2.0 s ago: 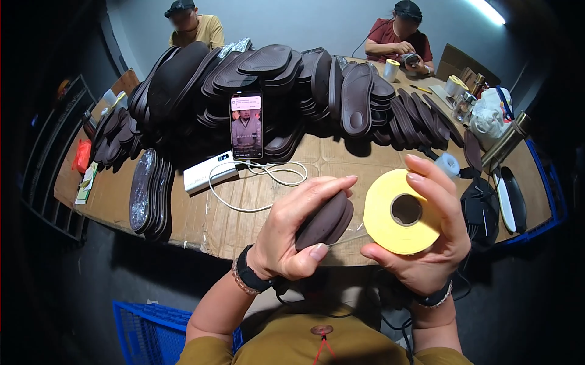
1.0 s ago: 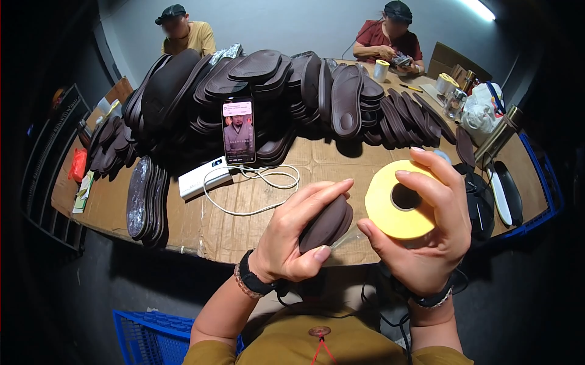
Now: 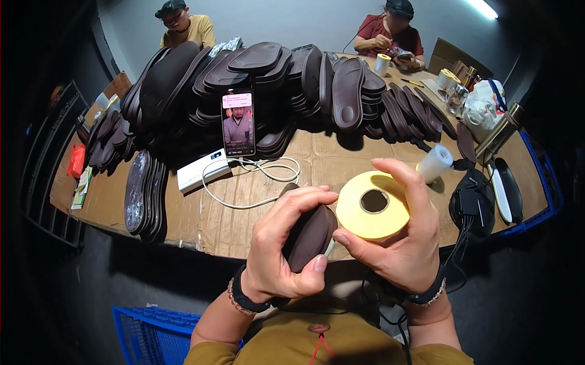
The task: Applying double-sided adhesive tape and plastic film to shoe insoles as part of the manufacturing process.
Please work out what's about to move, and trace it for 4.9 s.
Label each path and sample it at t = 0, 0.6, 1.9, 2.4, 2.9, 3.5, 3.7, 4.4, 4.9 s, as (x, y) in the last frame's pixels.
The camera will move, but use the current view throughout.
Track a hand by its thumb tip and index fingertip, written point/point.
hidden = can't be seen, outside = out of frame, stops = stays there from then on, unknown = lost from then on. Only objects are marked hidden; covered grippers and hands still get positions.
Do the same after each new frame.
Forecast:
pair of dark brown insoles: (309, 235) (303, 240) (327, 240) (321, 227) (322, 217) stops
yellow tape roll with clear film: (373, 206) (376, 198) (378, 214) (364, 221) (353, 235) (366, 229) (363, 225) (350, 233) (357, 219)
left hand: (323, 264)/(327, 195) (313, 273)/(315, 211) (327, 285)/(344, 217) (323, 282)/(327, 216) (315, 276)/(323, 225) (317, 273)/(326, 228) (318, 274)/(326, 228) (315, 266)/(320, 232) (318, 262)/(319, 234)
right hand: (342, 228)/(378, 159) (346, 228)/(388, 152) (349, 238)/(376, 184) (335, 248)/(366, 186) (340, 268)/(356, 195) (342, 252)/(375, 200) (344, 245)/(373, 196) (336, 251)/(358, 197) (341, 238)/(360, 190)

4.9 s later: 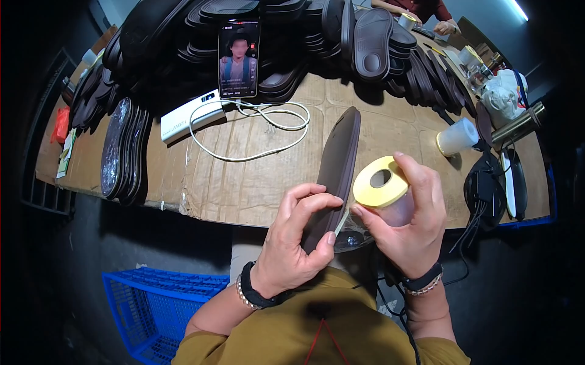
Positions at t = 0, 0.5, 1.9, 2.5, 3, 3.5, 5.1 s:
yellow tape roll with clear film: (384, 189) (378, 189) (388, 187) (382, 186) (381, 186) (380, 186) (386, 171)
left hand: (329, 236)/(333, 200) (331, 237)/(334, 200) (338, 233)/(340, 167) (342, 234)/(341, 169) (342, 235)/(340, 169) (345, 237)/(342, 169) (345, 214)/(345, 145)
right hand: (359, 208)/(395, 153) (360, 208)/(389, 156) (371, 209)/(395, 156) (367, 205)/(388, 157) (367, 205)/(386, 157) (366, 205)/(387, 157) (366, 194)/(390, 146)

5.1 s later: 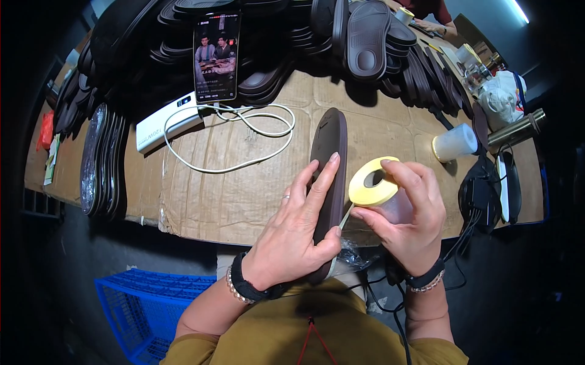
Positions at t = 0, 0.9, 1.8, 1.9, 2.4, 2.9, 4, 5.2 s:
yellow tape roll with clear film: (379, 188) (377, 179) (377, 181) (377, 180) (377, 180) (375, 180) (379, 172) (376, 154)
right hand: (356, 212)/(385, 162) (351, 208)/(382, 155) (355, 207)/(382, 157) (355, 207)/(382, 158) (353, 204)/(383, 158) (352, 202)/(380, 158) (364, 205)/(376, 146) (357, 182)/(375, 132)

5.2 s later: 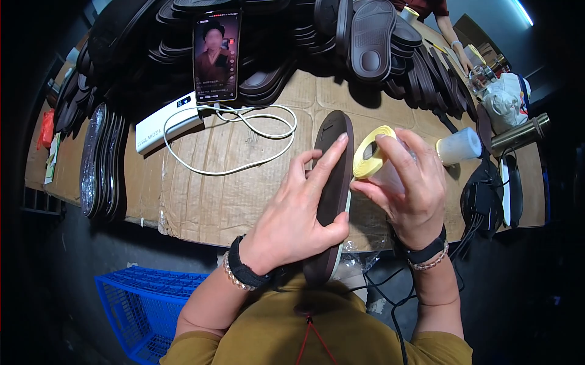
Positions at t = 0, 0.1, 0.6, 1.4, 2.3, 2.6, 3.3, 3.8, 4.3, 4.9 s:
yellow tape roll with clear film: (379, 159) (379, 158) (382, 160) (387, 146) stops
left hand: (341, 215)/(343, 136) (335, 209)/(346, 132) (342, 192)/(349, 138) (341, 200)/(352, 136) (346, 192)/(356, 135) (345, 193)/(358, 138) (345, 195)/(356, 136) (345, 194)/(357, 136) (349, 192)/(357, 137) (349, 178)/(355, 138)
right hand: (360, 187)/(379, 137) (359, 186)/(379, 134) (358, 186)/(390, 121) (363, 173)/(393, 112) (364, 169)/(394, 114) (368, 173)/(393, 115) (368, 168)/(394, 113) (369, 169)/(395, 115) (369, 170)/(398, 114) (375, 172)/(392, 116)

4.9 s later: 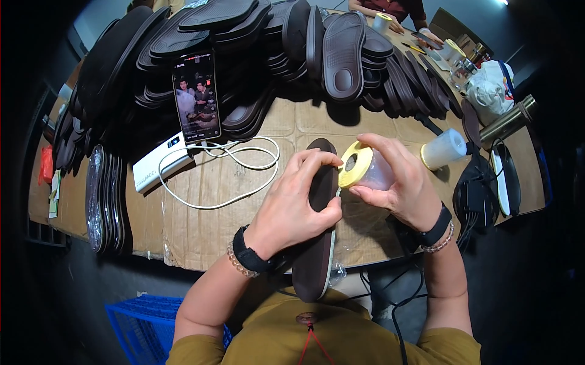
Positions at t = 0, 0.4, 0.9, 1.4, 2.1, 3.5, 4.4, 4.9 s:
yellow tape roll with clear film: (366, 168) (363, 153) (361, 154) (359, 156) (358, 156) (357, 144) (353, 148) (353, 142)
left hand: (331, 200)/(333, 161) (324, 205)/(330, 154) (328, 207)/(333, 154) (328, 199)/(332, 156) (327, 186)/(330, 144) (326, 194)/(329, 140) (324, 185)/(326, 146) (317, 176)/(322, 136)
right hand: (356, 190)/(365, 135) (346, 178)/(364, 122) unknown

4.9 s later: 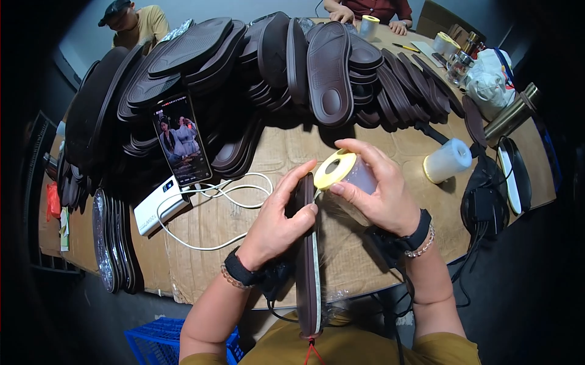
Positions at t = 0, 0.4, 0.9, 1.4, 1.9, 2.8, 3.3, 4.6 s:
pair of dark brown insoles: (308, 251) (309, 250) (310, 251) (312, 249) (310, 296) (306, 306) hidden hidden
yellow tape roll with clear film: (346, 173) (345, 163) (341, 166) (339, 163) (359, 255) (359, 260) (367, 257) (366, 261)
left hand: (312, 211)/(314, 167) (318, 215)/(315, 162) (319, 215)/(314, 162) (321, 204)/(300, 162) (322, 304)/(313, 210) (327, 319)/(304, 238) unknown
right hand: (333, 189)/(342, 141) (331, 178)/(347, 131) (328, 179)/(341, 133) (326, 176)/(339, 134) (337, 274)/(369, 206) (340, 278)/(350, 210) (358, 274)/(364, 212) (345, 280)/(359, 230)

